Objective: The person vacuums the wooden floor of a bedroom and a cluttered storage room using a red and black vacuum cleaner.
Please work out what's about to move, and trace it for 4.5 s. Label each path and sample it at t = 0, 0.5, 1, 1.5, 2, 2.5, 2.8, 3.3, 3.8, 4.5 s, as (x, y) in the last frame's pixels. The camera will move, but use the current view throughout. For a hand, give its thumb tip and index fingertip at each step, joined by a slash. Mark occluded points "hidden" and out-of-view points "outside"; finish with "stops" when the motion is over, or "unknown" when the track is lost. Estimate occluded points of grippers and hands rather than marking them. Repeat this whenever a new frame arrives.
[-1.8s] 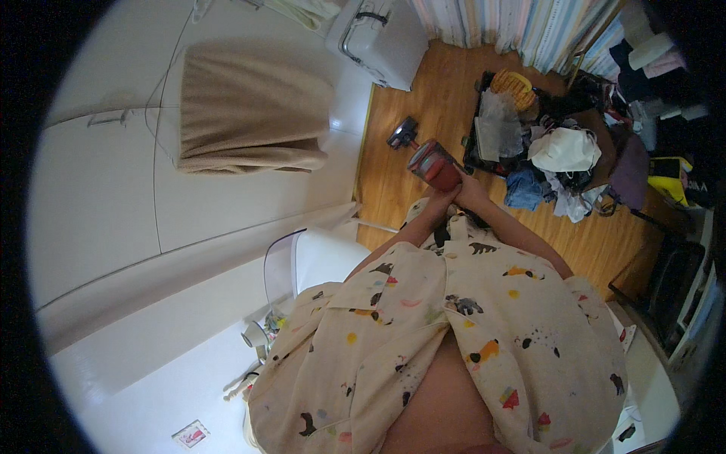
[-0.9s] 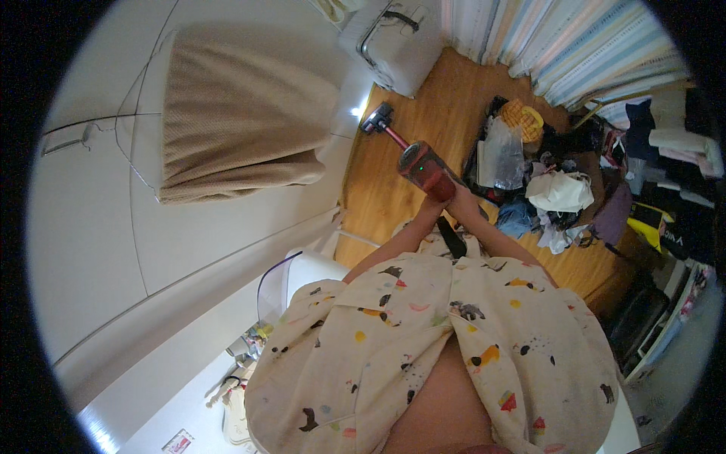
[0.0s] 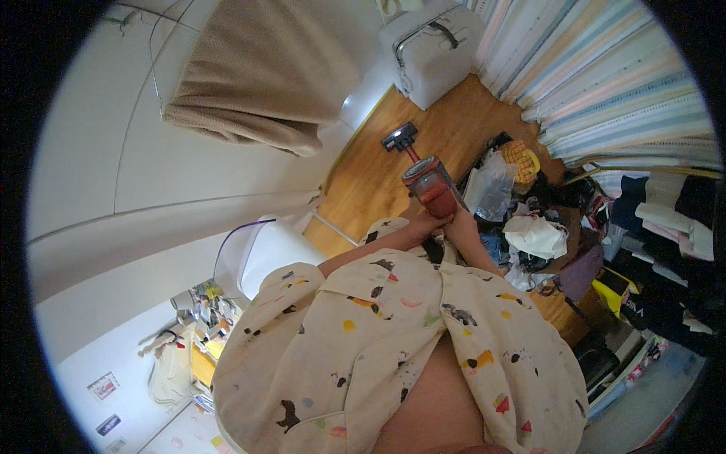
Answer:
red and black stick vacuum cleaner: (428, 182) (416, 184) (413, 174) (429, 190) (431, 186) (420, 153) (417, 153) (426, 184) (410, 164) (405, 161)
left hand: (450, 216)/(449, 202) (445, 218)/(439, 199) (446, 211)/(439, 194) (456, 229)/(451, 207) (460, 224)/(456, 203) (454, 184)/(446, 164) (451, 182)/(445, 164) (452, 220)/(450, 201) (438, 197)/(438, 181) (431, 192)/(432, 177)
right hand: (442, 218)/(450, 190) (437, 217)/(442, 188) (436, 206)/(438, 175) (447, 223)/(451, 191) (445, 222)/(453, 207) (445, 181)/(446, 158) (439, 182)/(442, 168) (438, 222)/(447, 195) (426, 199)/(433, 184) (423, 193)/(427, 182)

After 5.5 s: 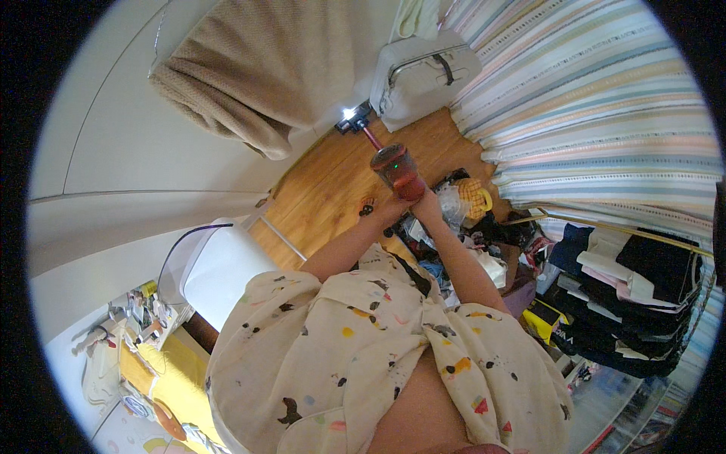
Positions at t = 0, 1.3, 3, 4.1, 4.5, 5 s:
red and black stick vacuum cleaner: (395, 167) (445, 239) (490, 155) (481, 188) (482, 189) (498, 162)
left hand: (418, 199)/(418, 185) (452, 279)/(452, 269) (487, 187)/(483, 186) (469, 217)/(468, 214) (470, 222)/(465, 218) (493, 193)/(491, 191)
right hand: (406, 198)/(412, 188) (438, 270)/(447, 261) (479, 183)/(485, 185) (457, 207)/(470, 207) (457, 213)/(469, 213) (472, 184)/(482, 187)

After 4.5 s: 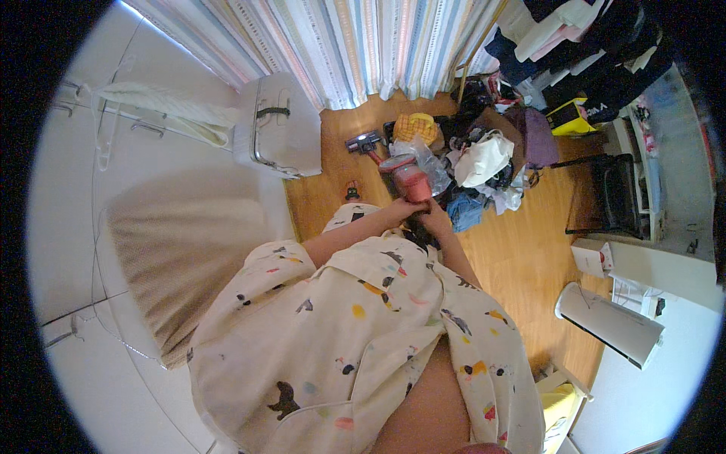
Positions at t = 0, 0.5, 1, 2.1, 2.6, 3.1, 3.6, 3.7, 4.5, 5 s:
red and black stick vacuum cleaner: (405, 177) (389, 143) (354, 103) (305, 89) (297, 73) (315, 65) (329, 68) (333, 66) (339, 60) (377, 53)
left hand: (427, 208)/(425, 204) (412, 172)/(412, 166) (364, 130)/(365, 132) (283, 106)/(288, 105) (278, 87)/(280, 83) (296, 77)/(293, 78) (310, 84)/(313, 80) (313, 83)/(317, 78) (314, 73)/(322, 67) (352, 64)/(361, 59)
right hand: (413, 216)/(422, 200) (397, 182)/(406, 170) (348, 130)/(360, 121) unknown

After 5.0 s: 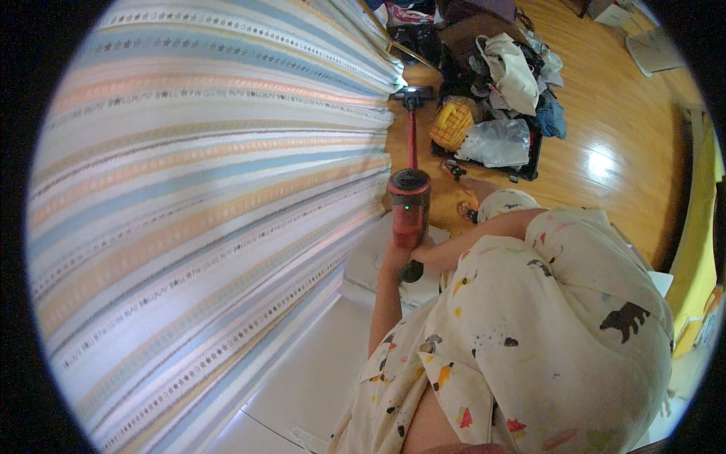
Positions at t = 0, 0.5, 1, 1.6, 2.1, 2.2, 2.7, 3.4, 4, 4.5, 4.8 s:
red and black stick vacuum cleaner: (408, 202) (400, 167) (403, 163) (429, 238) (474, 267) (496, 270) (629, 322) (685, 338) (694, 171) (686, 139) (674, 106)
left hand: (418, 240)/(411, 224) (411, 195)/(402, 180) (417, 192)/(412, 180) (433, 261)/(424, 242) (471, 274)/(469, 249) (484, 273)/(485, 247) (608, 316)/(632, 298) (679, 347)/(700, 337) (696, 170)/(706, 171) (685, 130)/(697, 134) (668, 113)/(673, 89)

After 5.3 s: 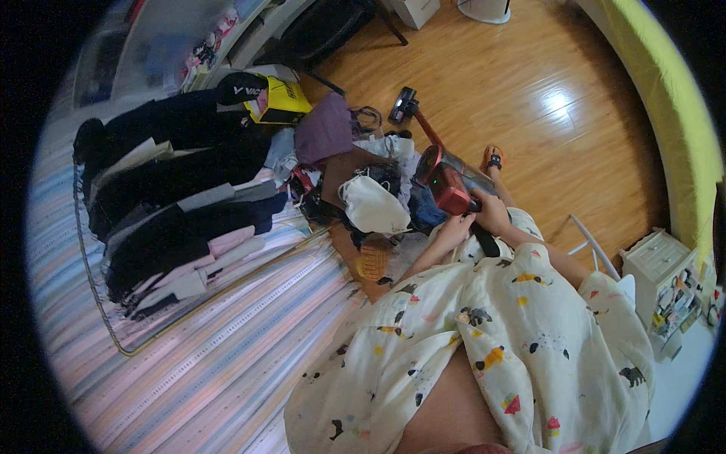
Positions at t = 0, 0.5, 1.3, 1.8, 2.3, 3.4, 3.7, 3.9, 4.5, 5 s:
red and black stick vacuum cleaner: (445, 176) (435, 118) (429, 104) (419, 66) (455, 101) (430, 71) (419, 55) (415, 50) (454, 74) (431, 58)
left hand: (472, 216)/(470, 212) (461, 147)/(457, 138) (454, 135)/(450, 128) (447, 86)/(445, 87) (480, 130)/(472, 129) (454, 87)/(451, 88) (441, 69)/(436, 70) (437, 62)/(432, 64) unknown
right hand: (470, 212)/(469, 195) (458, 154)/(462, 139) (448, 132)/(450, 119) (438, 96)/(440, 89) (480, 126)/(481, 114) (454, 91)/(450, 81) (440, 72)/(437, 64) (437, 64)/(433, 55) (472, 80)/(469, 71) (451, 65)/(447, 55)

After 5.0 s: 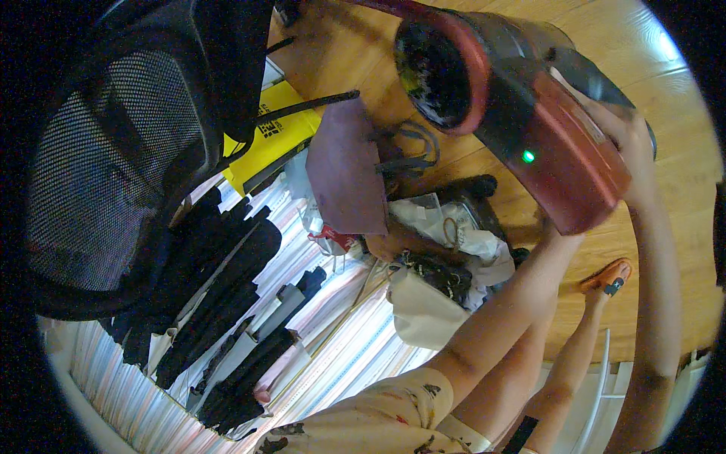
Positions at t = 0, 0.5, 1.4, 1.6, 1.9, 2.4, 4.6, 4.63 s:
red and black stick vacuum cleaner: (493, 96) (373, 67) (564, 253) (570, 304) (593, 373) (564, 344) hidden hidden
right hand: (577, 141)/(562, 82) (447, 87)/(420, 45) (597, 324)/(606, 301) (600, 352)/(608, 334) (610, 418)/(624, 403) (589, 420)/(597, 394) outside outside

